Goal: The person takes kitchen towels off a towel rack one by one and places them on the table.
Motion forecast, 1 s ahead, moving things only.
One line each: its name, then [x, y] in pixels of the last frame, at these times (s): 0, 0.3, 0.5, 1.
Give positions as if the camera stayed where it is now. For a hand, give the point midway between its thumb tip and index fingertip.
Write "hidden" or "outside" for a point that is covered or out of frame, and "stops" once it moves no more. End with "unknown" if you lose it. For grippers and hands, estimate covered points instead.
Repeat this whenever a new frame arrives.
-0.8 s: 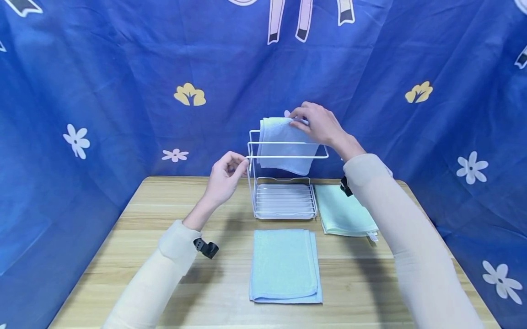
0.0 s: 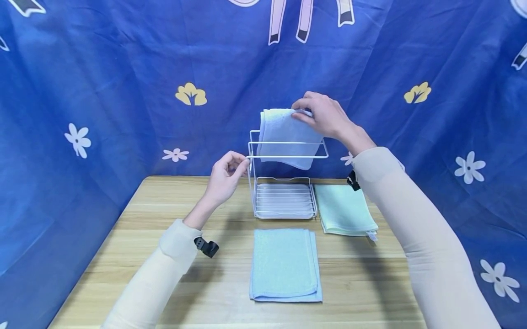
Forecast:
light blue folded towel: [290, 138] [292, 134] [292, 131] [295, 124]
right hand: [278, 113] [281, 108] [283, 105] [289, 97]

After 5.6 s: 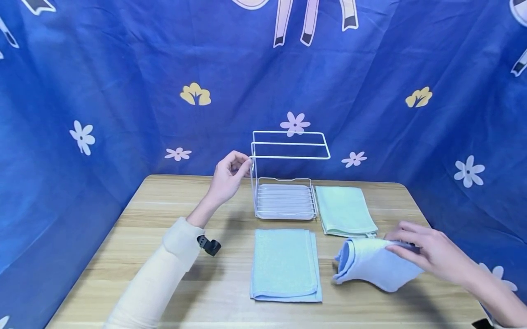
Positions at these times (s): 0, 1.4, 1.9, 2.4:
light blue folded towel: [379, 263] [368, 280] stops
right hand: [376, 249] [353, 247] [344, 244] [340, 245]

